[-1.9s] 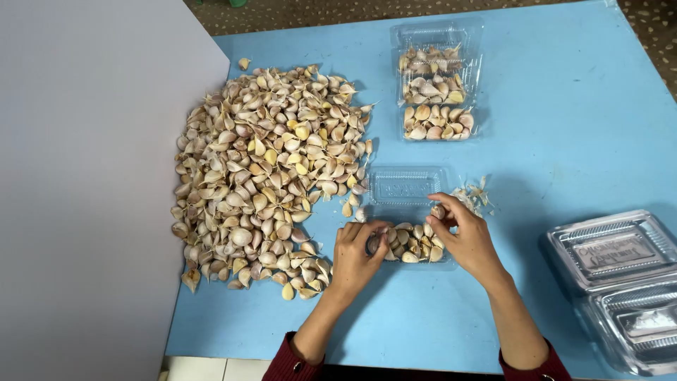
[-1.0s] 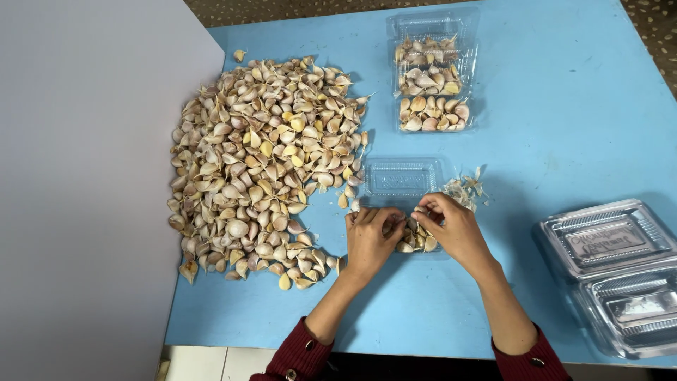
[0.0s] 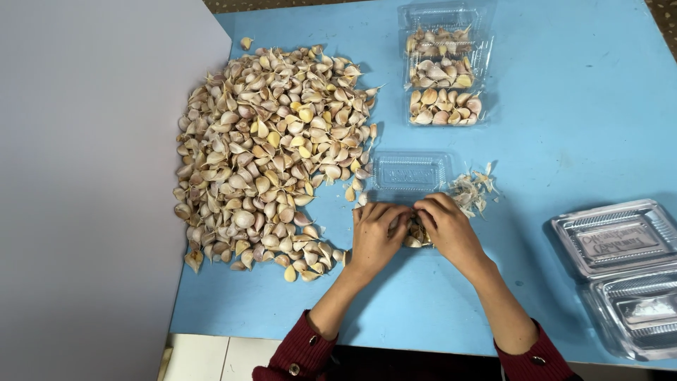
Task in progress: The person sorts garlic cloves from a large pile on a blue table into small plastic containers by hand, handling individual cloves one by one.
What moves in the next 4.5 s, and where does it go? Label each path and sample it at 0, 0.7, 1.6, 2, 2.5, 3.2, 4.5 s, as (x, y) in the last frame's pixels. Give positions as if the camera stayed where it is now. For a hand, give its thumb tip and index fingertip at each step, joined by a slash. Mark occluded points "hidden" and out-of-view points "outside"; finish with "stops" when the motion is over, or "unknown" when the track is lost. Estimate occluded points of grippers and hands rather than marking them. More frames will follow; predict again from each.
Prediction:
large pinkish garlic clove: hidden hidden hidden hidden hidden (372, 170) (405, 206)
small cream garlic clove: hidden hidden hidden hidden hidden (344, 192) (390, 214)
left hand: (404, 215)/(409, 211) (289, 193)/(287, 183) (301, 215)/(306, 205) (298, 216)/(303, 200) (293, 207)/(295, 190) (351, 194)/(348, 183) (401, 215)/(396, 203)
right hand: (422, 211)/(415, 205) (395, 213)/(385, 207) (302, 229)/(303, 212) (313, 225)/(303, 210) (308, 208)/(304, 198) (366, 178)/(367, 154) (404, 210)/(393, 199)

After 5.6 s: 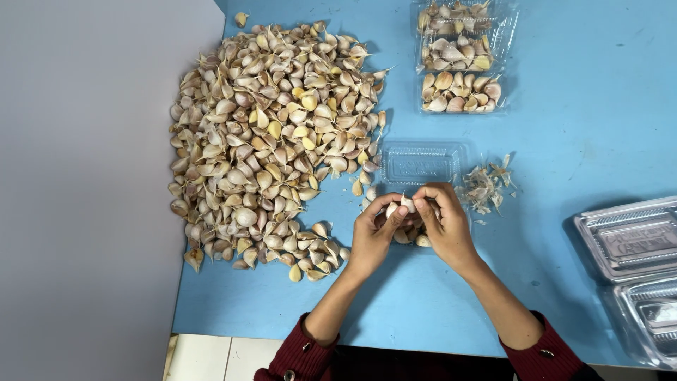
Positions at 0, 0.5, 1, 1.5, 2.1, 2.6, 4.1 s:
small white garlic clove: hidden (435, 215) (433, 217) (433, 218) (433, 217) (431, 216) (508, 186)
left hand: (406, 207)/(407, 197) (399, 203)/(401, 194) (404, 207)/(402, 197) (400, 202)/(401, 195) (393, 199)/(396, 193) (392, 199)/(396, 192) (396, 204)/(399, 197)
right hand: (423, 198)/(417, 196) (409, 204)/(409, 194) (413, 206)/(410, 198) (411, 205)/(409, 192) (412, 206)/(409, 190) (411, 207)/(408, 201) (489, 175)/(486, 174)

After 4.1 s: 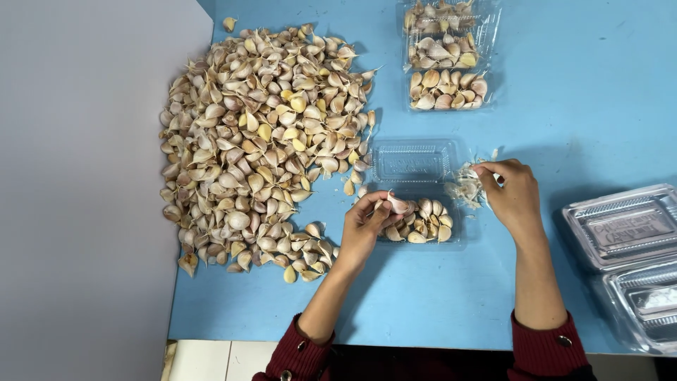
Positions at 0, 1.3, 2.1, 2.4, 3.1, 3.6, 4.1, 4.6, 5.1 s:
large pinkish garlic clove: (398, 204) (400, 200) (400, 205) (400, 204) (391, 200) (379, 194) (392, 202) stops
small white garlic clove: (498, 180) (428, 213) (428, 215) (428, 213) hidden hidden hidden hidden hidden
thin strip of garlic skin: hidden hidden hidden hidden (405, 198) (425, 185) hidden hidden hidden
left hand: (388, 202)/(391, 195) (399, 205)/(402, 189) (403, 210)/(398, 199) (405, 210)/(401, 198) (381, 197)/(384, 193) (363, 193)/(367, 189) (378, 200)/(382, 195) stops
right hand: (478, 170)/(476, 169) (402, 206)/(402, 188) (409, 200)/(403, 195) (409, 198)/(406, 196) (418, 193)/(414, 196) (443, 182)/(438, 180) (487, 171)/(483, 170) (405, 210)/(408, 202) (409, 207)/(404, 203)

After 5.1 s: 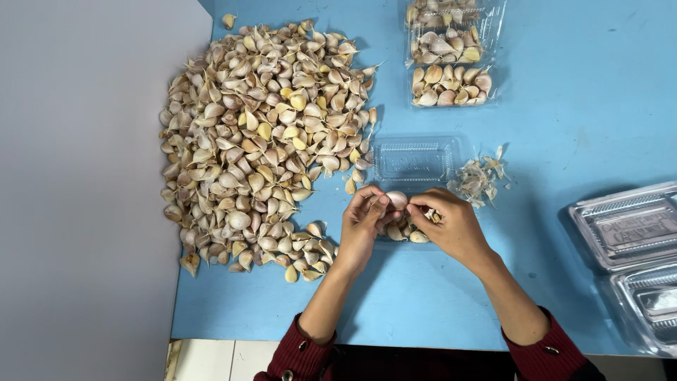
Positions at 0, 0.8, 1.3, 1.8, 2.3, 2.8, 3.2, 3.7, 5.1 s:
small cream garlic clove: (381, 210) (377, 207) (374, 205) (369, 204) (368, 204) (371, 204) (369, 203) hidden hidden
right hand: (411, 206)/(406, 203) (403, 208)/(405, 196) (406, 204)/(408, 203) (400, 211)/(404, 201) (402, 205)/(403, 200) (411, 201)/(405, 205) (402, 208)/(398, 193) (397, 215)/(395, 204) (402, 212)/(404, 205)

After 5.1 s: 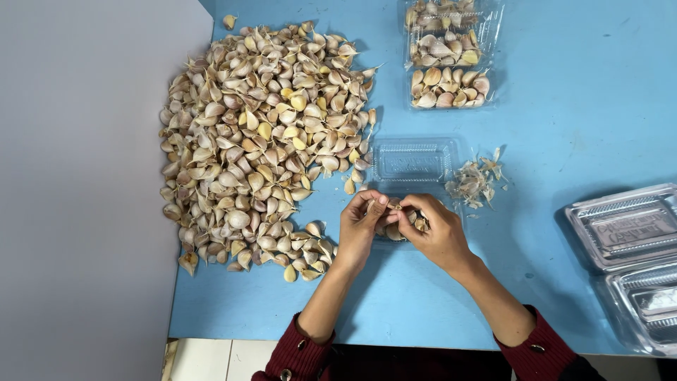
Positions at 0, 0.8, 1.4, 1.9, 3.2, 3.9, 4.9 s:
left hand: (385, 196)/(386, 197) (386, 199)/(386, 198) (383, 196)/(385, 198) (396, 205)/(390, 197) stops
right hand: (401, 212)/(403, 205) (399, 215)/(401, 212) (398, 215)/(401, 213) (401, 211)/(399, 201) (416, 200)/(410, 198) (410, 204)/(406, 197) (414, 205)/(406, 189)

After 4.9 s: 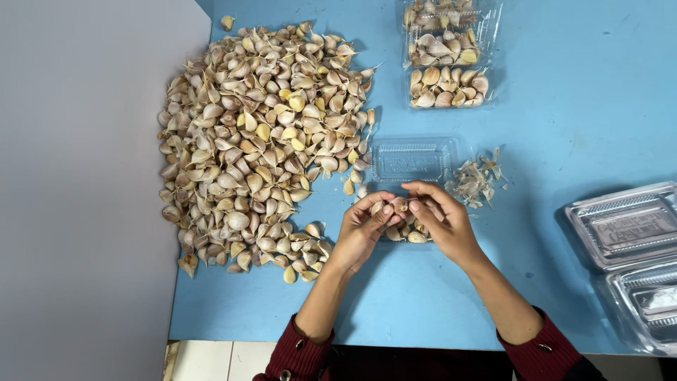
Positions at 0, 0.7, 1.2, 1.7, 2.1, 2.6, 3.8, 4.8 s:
left hand: (391, 207)/(394, 195) (386, 201)/(390, 197) (399, 210)/(395, 201) (396, 211)/(397, 193) (398, 209)/(404, 197) (398, 208)/(394, 194) (404, 219)/(401, 198) (407, 217)/(408, 206)
right hand: (413, 205)/(404, 189) (406, 206)/(403, 202) (411, 204)/(406, 202) (413, 204)/(405, 196) (411, 202)/(409, 206) (406, 203)/(404, 191) (414, 201)/(404, 205) (418, 200)/(408, 198)

